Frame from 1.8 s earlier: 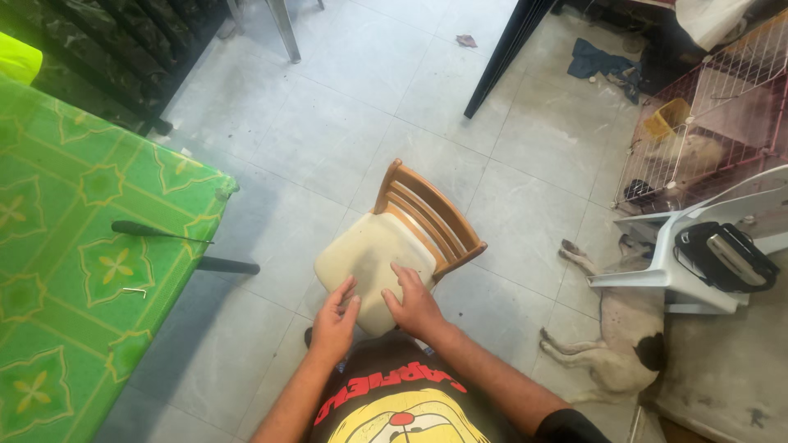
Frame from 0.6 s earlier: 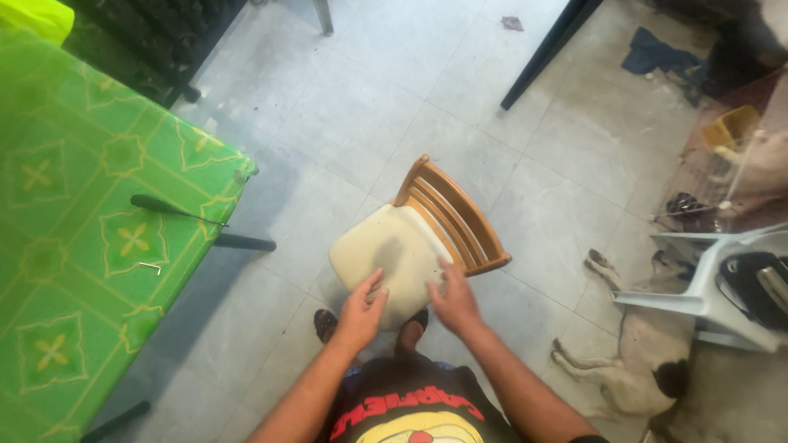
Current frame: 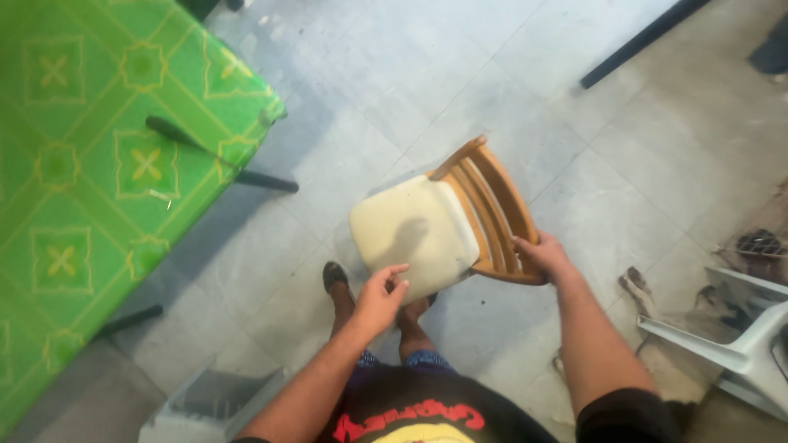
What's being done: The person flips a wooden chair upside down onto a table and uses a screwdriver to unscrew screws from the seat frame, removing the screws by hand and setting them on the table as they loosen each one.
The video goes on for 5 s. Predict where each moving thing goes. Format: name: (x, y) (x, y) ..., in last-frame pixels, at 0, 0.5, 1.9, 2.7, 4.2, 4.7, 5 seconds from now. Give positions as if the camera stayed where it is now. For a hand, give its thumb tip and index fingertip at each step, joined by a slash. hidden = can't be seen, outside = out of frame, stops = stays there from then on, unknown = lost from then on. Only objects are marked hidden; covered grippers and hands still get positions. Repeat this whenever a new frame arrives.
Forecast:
wooden chair with cream seat: (437, 228) (422, 239) (337, 322) (301, 366) (101, 297) (108, 309) (115, 296)
left hand: (405, 285)/(405, 269) (423, 280)/(422, 268) outside/(298, 404) outside (242, 378)/(250, 361) (142, 433)/(154, 406) (155, 403)/(170, 383)
right hand: (513, 239)/(516, 236) (484, 270)/(483, 269) (372, 277)/(375, 276) outside/(256, 400) outside (148, 432)/(82, 440) (153, 418)/(89, 430)

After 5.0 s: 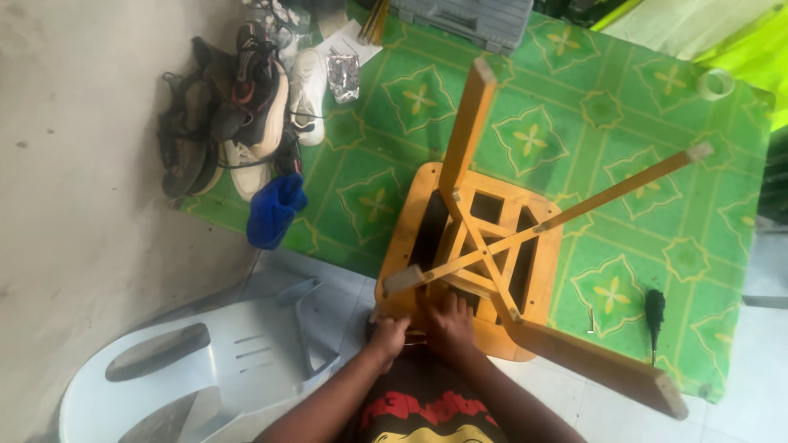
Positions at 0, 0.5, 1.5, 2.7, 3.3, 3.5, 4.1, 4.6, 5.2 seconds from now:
wooden chair with cream seat: (472, 258) (467, 261) (477, 261) (491, 265) (498, 266) (498, 272) (488, 279) (487, 276) (498, 284)
black-handled screwdriver: (654, 322) (654, 322) (654, 322) (654, 322) (668, 320) (669, 323) (541, 369) (562, 316) (566, 299)
left hand: (409, 316)/(419, 318) (399, 315)/(402, 316) (503, 351)/(494, 346) (525, 353)/(505, 326) (549, 355)/(529, 334) (562, 354)/(545, 326) (443, 368)/(428, 364) (459, 386)/(448, 344) (460, 388)/(474, 360)
right hand: (426, 327)/(420, 291) (428, 322)/(421, 296) (584, 333)/(583, 320) (599, 321)/(596, 306) (661, 319)/(692, 302) (663, 326)/(687, 302) (562, 391)/(534, 356) (557, 337)/(570, 313) (557, 310)/(585, 294)

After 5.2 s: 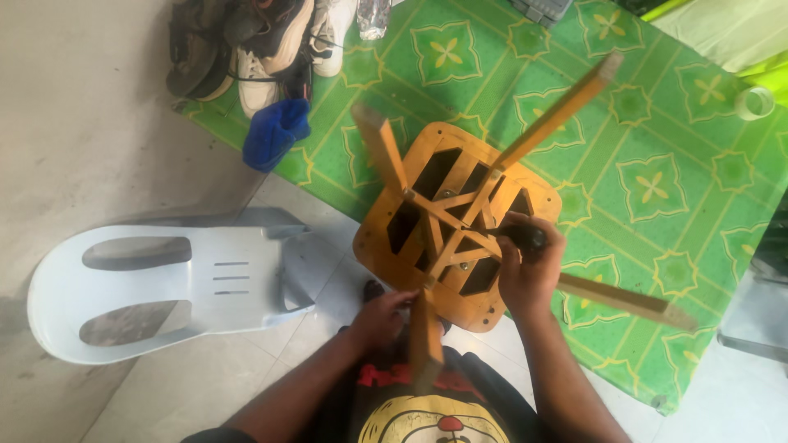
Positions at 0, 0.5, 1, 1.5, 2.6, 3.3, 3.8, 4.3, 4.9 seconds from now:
black-handled screwdriver: (515, 235) (503, 228) (525, 221) (528, 212) (531, 232) (529, 248) (523, 246) (514, 244) (528, 238)
left hand: (397, 314)/(417, 292) (447, 247)/(453, 231) (463, 234)/(462, 227) (456, 230)/(459, 223) (456, 233)/(456, 224) (459, 234)/(458, 224) (461, 238)/(457, 229) (454, 234)/(453, 230) (457, 245)/(458, 231)
right hand: (502, 237)/(531, 219) (482, 234)/(507, 210) (487, 240)/(495, 213) (481, 227)/(498, 198) (495, 242)/(489, 212) (483, 253)/(477, 223) (477, 242)/(487, 214) (471, 247)/(482, 210) (489, 247)/(493, 212)

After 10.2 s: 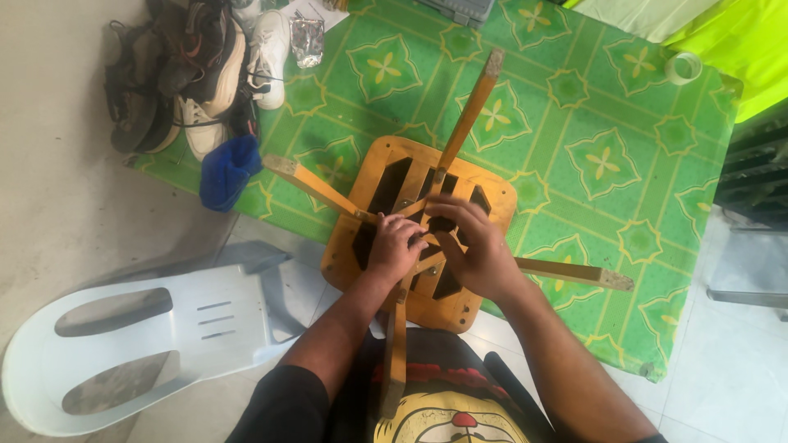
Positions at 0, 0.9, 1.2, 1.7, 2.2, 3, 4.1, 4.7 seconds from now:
black-handled screwdriver: (440, 224) (440, 225) (444, 224) (448, 223) (449, 226) (446, 220) (445, 225) (484, 233)
left hand: (426, 246)/(423, 232) (425, 246)/(422, 233) (426, 247)/(422, 233) (426, 245)/(421, 233) (425, 246)/(421, 232) (424, 245)/(420, 232) (420, 240)/(419, 233) (415, 253)/(415, 247)
right hand: (437, 241)/(433, 211) (447, 237)/(437, 208) (434, 231)/(441, 201) (435, 229)/(443, 201) (432, 230)/(450, 200) (434, 230)/(449, 198) (441, 236)/(447, 206) (488, 240)/(502, 203)

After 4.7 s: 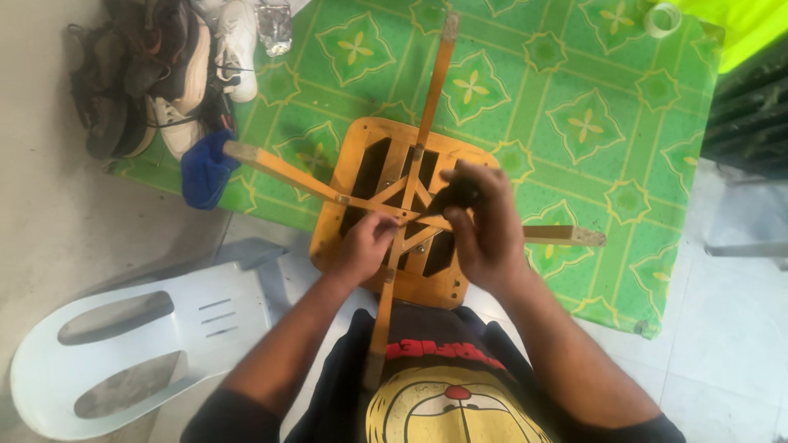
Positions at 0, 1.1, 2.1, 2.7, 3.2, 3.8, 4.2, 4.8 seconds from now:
black-handled screwdriver: (448, 201) (568, 305) (567, 301) (453, 293) (386, 296) (385, 296) (376, 305) (361, 306)
small dark screw: (400, 224) (546, 281) hidden hidden (511, 293) stops
left hand: (396, 229)/(396, 224) (531, 288)/(530, 280) (497, 283)/(493, 281) (341, 312)/(341, 301) (371, 289)/(373, 282) stops
right hand: (454, 208)/(463, 167) (557, 303)/(565, 295) (559, 309)/(563, 288) (452, 304)/(458, 270) (383, 306)/(388, 276) (383, 308)/(395, 279) (361, 319)/(378, 291) (366, 327)/(344, 291)

